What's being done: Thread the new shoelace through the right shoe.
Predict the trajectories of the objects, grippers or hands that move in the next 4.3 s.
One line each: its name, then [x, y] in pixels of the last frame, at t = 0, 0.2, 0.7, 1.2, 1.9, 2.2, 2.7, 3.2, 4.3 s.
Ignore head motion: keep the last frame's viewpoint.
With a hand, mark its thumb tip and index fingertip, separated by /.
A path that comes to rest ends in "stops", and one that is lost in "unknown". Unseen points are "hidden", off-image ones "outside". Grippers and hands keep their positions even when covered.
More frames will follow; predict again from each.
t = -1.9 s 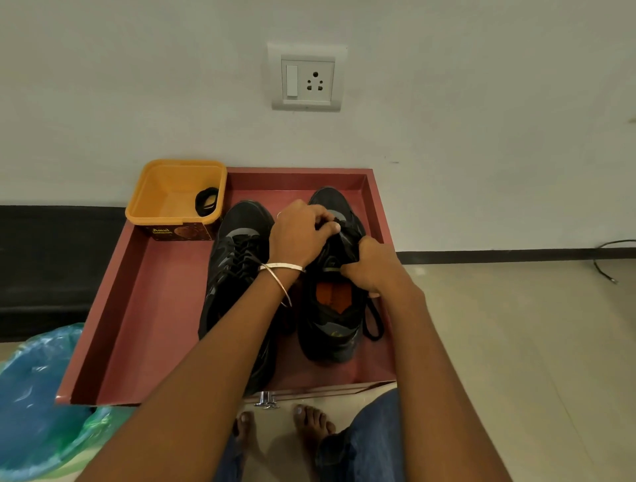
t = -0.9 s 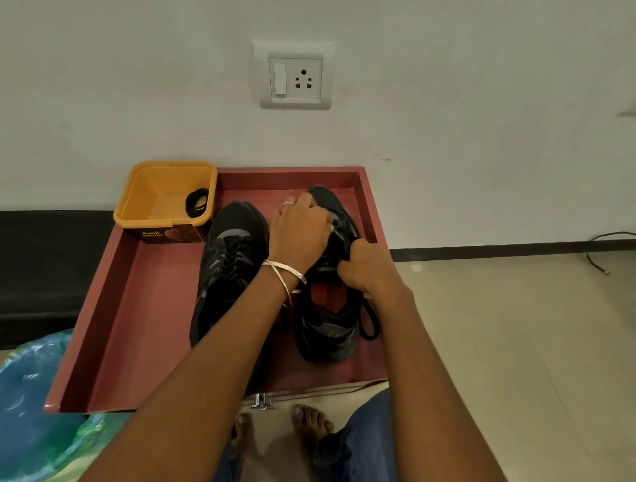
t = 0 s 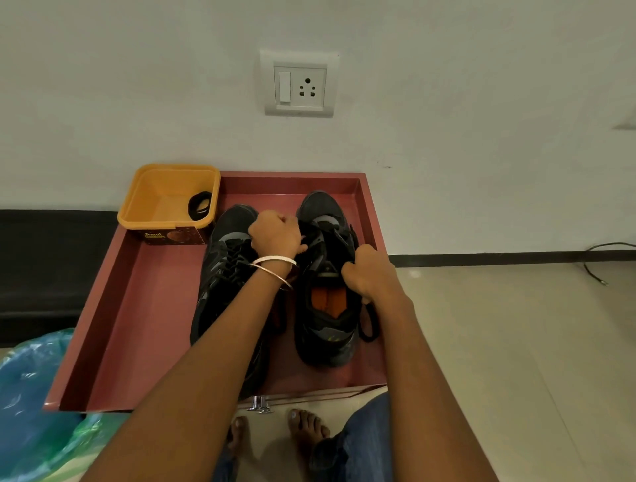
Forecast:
long black shoelace: [308, 238] [322, 242] [337, 244] [298, 229] [336, 240] [337, 242] [292, 221] [341, 238] [282, 220]
left hand: [288, 217]/[293, 231] [313, 202]/[307, 200] [327, 223]/[324, 228] [298, 207]/[306, 208] [337, 230]/[329, 230] [329, 227]/[322, 231] [254, 182]/[259, 180] [328, 234]/[333, 234] [257, 162]/[260, 156]

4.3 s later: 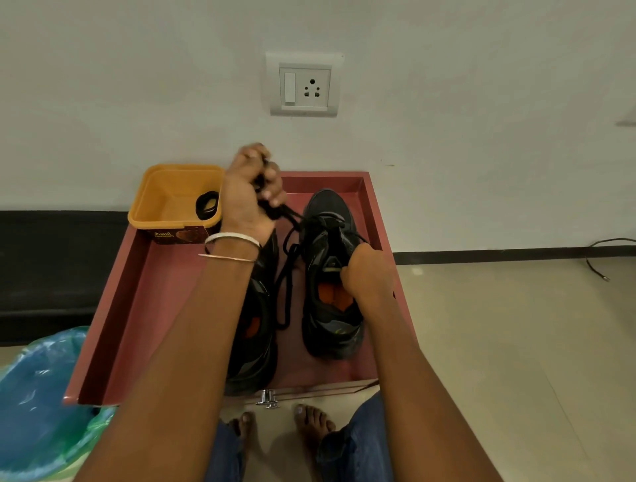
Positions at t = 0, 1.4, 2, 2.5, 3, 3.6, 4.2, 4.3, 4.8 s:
long black shoelace: [289, 219] [295, 232] [320, 223] [307, 224] [318, 222] [310, 223] [307, 222] [308, 222] [328, 222]
left hand: [264, 163]/[268, 156] [275, 211]/[280, 214] [330, 260]/[319, 255] [322, 259]/[303, 243] [327, 259]/[307, 253] [325, 261]/[307, 254] [321, 259]/[304, 250] [317, 257]/[304, 250] [325, 261]/[302, 251]
right hand: [347, 263]/[356, 259] [345, 262]/[355, 261] [335, 238]/[327, 216] [336, 221]/[334, 219] [363, 215]/[368, 213] [341, 219]/[343, 223] [335, 228]/[328, 214] [334, 238]/[328, 225] [377, 201]/[364, 193]

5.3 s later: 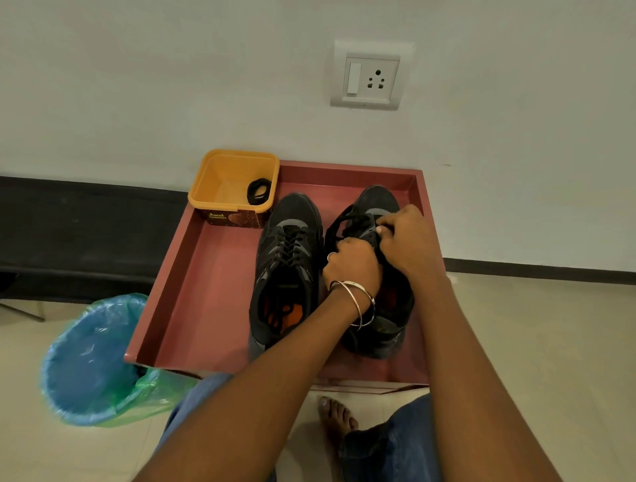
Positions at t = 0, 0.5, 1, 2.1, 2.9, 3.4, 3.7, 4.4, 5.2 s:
long black shoelace: [356, 221] [391, 218] [359, 222] [361, 222] [410, 242] [402, 239] [371, 220] [420, 209] [388, 201]
left hand: [363, 253]/[347, 243] [368, 254]/[345, 245] [357, 250]/[345, 245] [363, 254]/[347, 246] [368, 255]/[350, 248] [370, 257]/[348, 248] [366, 248]/[345, 238] [372, 260]/[343, 227] [369, 256]/[345, 230]
right hand: [378, 225]/[379, 220] [451, 188]/[434, 188] [387, 226]/[384, 225] [384, 225]/[386, 225] [440, 221]/[446, 220] [422, 204]/[429, 205] [381, 249]/[379, 217] [414, 197]/[423, 188] [383, 225]/[379, 206]

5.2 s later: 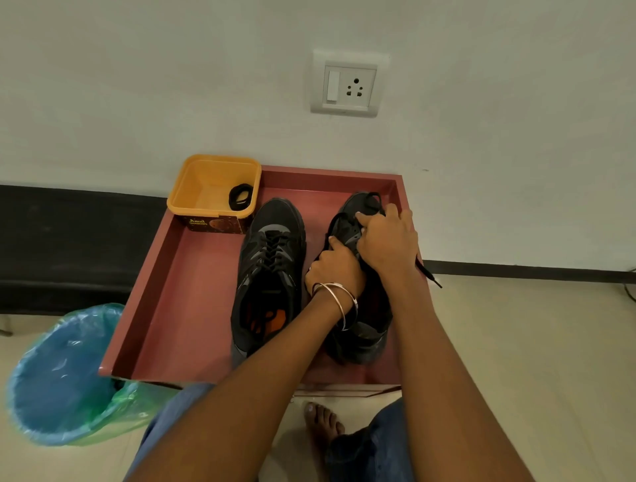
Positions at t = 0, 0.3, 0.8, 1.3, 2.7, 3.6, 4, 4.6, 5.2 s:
long black shoelace: [369, 206] [368, 211] [400, 227] [360, 232] [357, 224] [399, 226] [396, 254] [386, 254] [398, 253]
left hand: [351, 260]/[327, 234] [350, 256]/[328, 234] [357, 267]/[329, 237] [359, 265]/[327, 235] [354, 259]/[327, 233] [352, 266]/[322, 231] [347, 268]/[315, 233] [348, 232]/[357, 224] [356, 241]/[359, 238]
right hand: [364, 229]/[360, 211] [374, 224]/[375, 226] [419, 171]/[415, 170] [367, 218]/[368, 207] [369, 225]/[365, 225] [416, 205]/[416, 207] [399, 239]/[395, 250] [365, 257]/[386, 252] [366, 278]/[373, 276]

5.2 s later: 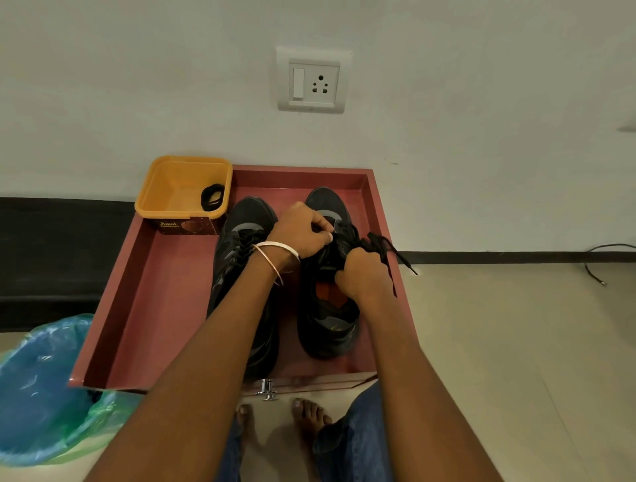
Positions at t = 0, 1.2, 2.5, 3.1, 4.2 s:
long black shoelace: [368, 244] [348, 226] [355, 228] [351, 230] [336, 224]
left hand: [329, 235]/[332, 232] [302, 155]/[301, 160] [299, 193]/[311, 194] [330, 214]/[331, 207] [298, 188]/[310, 190]

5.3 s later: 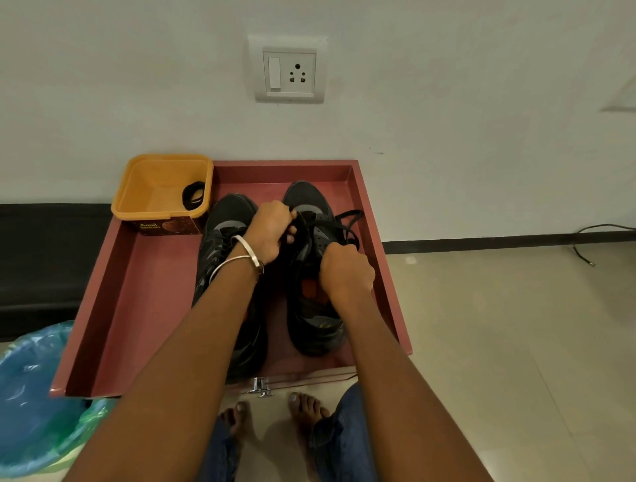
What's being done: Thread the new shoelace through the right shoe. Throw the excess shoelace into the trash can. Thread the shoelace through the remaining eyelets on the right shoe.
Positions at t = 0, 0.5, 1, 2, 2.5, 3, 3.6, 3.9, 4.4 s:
long black shoelace: [324, 224] [335, 222] [332, 220] [105, 277] [31, 365] [75, 391] stops
left hand: [286, 216]/[297, 217] [290, 193]/[298, 201] [290, 191]/[297, 193] outside/[9, 252] outside outside/[3, 394] [84, 217]/[89, 213] [135, 200]/[136, 203] [143, 207]/[141, 211]
right hand: [334, 256]/[334, 254] [359, 215]/[362, 236] [350, 227]/[349, 238] [9, 276]/[20, 283] outside [19, 367]/[29, 364] [132, 198]/[131, 203] [187, 198]/[192, 188] [178, 193]/[185, 189]

